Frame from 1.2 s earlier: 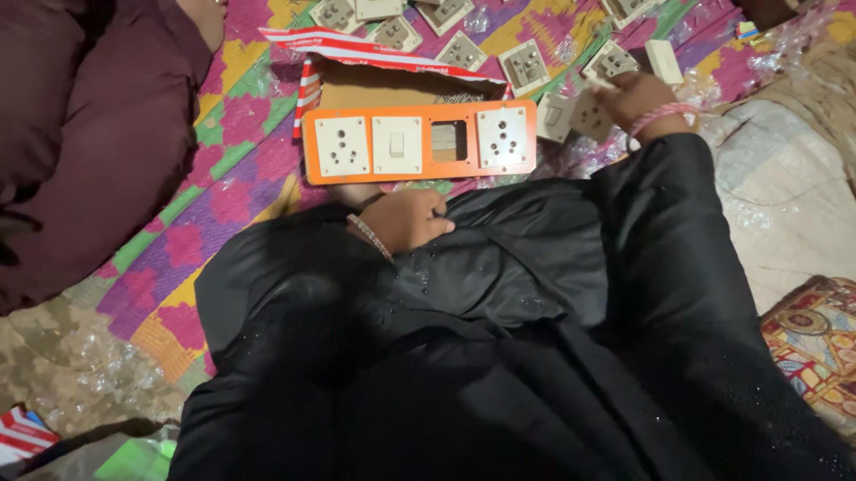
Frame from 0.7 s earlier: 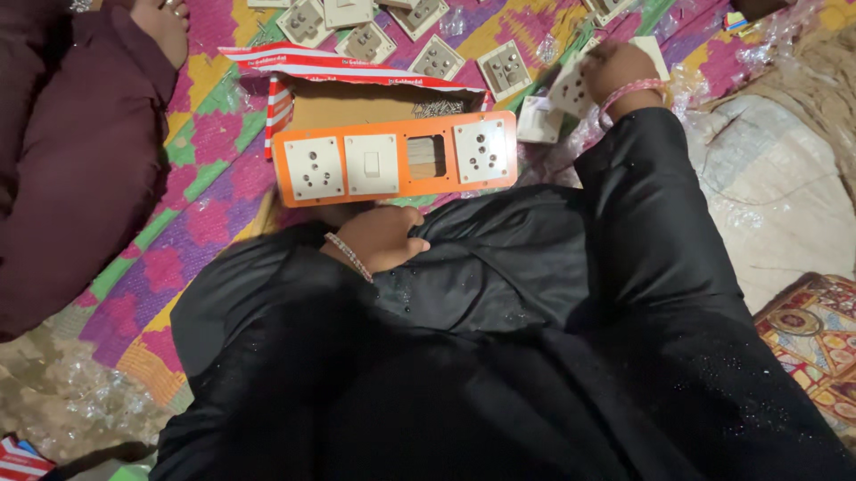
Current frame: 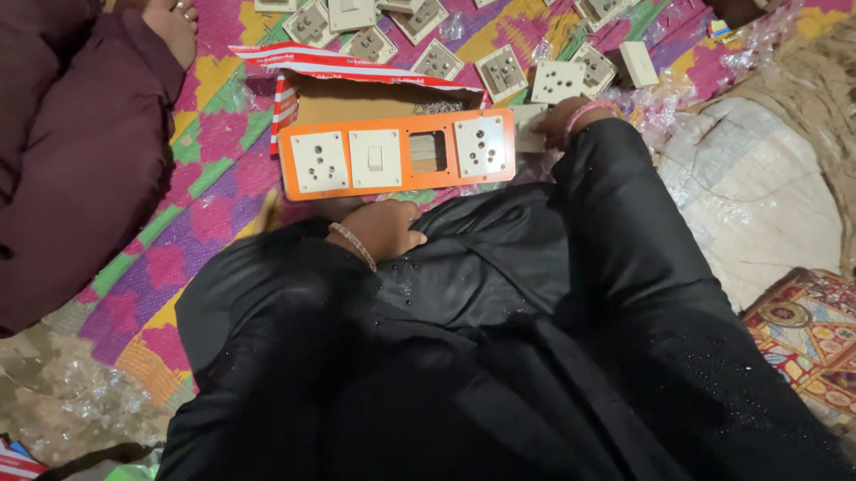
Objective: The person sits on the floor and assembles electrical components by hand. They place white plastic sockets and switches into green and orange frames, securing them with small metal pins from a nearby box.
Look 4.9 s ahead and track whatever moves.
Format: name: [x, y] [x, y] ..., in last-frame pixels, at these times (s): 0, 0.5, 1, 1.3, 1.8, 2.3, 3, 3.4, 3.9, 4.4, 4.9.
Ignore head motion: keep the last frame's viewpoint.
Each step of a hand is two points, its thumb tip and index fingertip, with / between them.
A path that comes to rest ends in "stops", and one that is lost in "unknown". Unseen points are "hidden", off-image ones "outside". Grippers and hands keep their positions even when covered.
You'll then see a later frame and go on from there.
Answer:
orange switchboard frame: [397, 155] [397, 155] [397, 155] [397, 155] [398, 153] [395, 151] [408, 152] [414, 147] [411, 149] stops
white rocker switch: [530, 128] [537, 98] [461, 182] [437, 177] [436, 151] [433, 151] [432, 157] [437, 153] [433, 155] [428, 155] [425, 157]
left hand: [423, 240]/[415, 218] [430, 241]/[425, 214] [446, 226]/[458, 160] [439, 208]/[443, 140] [433, 185]/[441, 119] [431, 189]/[434, 120] [319, 209]/[292, 125] [334, 194]/[317, 113] [330, 194]/[318, 115] [382, 192]/[359, 120] [388, 184]/[354, 109]
right hand: [552, 148]/[540, 133] [554, 106]/[551, 89] [480, 182]/[471, 171] [467, 169]/[467, 168] [481, 187]/[483, 100] [478, 186]/[483, 102] [480, 184]/[475, 99] [474, 187]/[466, 100] [441, 199]/[419, 109] [420, 187]/[419, 110] [439, 194]/[406, 116]

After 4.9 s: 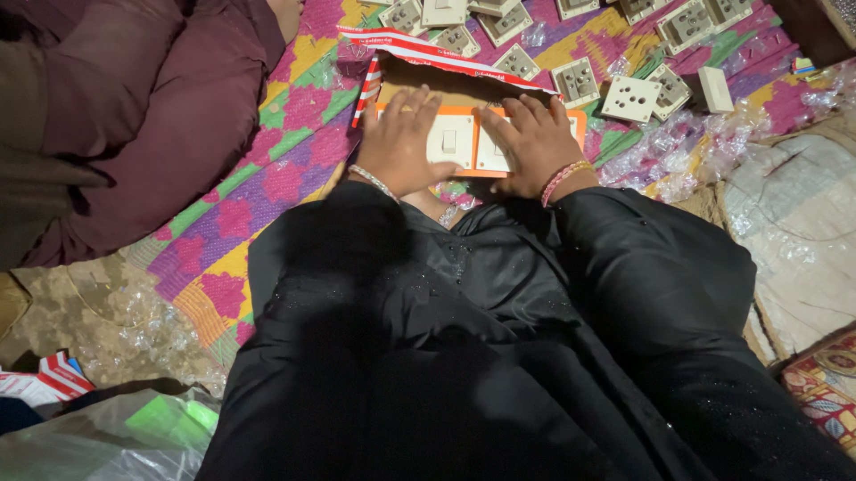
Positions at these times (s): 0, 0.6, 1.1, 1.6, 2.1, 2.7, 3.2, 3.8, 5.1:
orange switchboard frame: [475, 142] [537, 109] [596, 87] [582, 109] [517, 155] [509, 157] [512, 151] [585, 97] [523, 150]
white rocker switch: [495, 146] [557, 125] [609, 110] [593, 125] [533, 158] [525, 160] [529, 154] [595, 116] [536, 153]
left hand: [454, 170]/[434, 95] [369, 110]/[369, 111] [430, 131]/[428, 133] [384, 111]/[377, 111] [406, 119]/[404, 118] [406, 129]/[406, 130] [418, 142]/[410, 124] [482, 161]/[478, 157] [403, 158]/[409, 148]
right hand: [500, 187]/[482, 107] [553, 167]/[562, 69] [594, 156]/[634, 60] [582, 167]/[603, 72] [540, 197]/[524, 122] [535, 198]/[518, 125] [537, 197]/[524, 116] [582, 156]/[617, 66] [533, 199]/[530, 117]

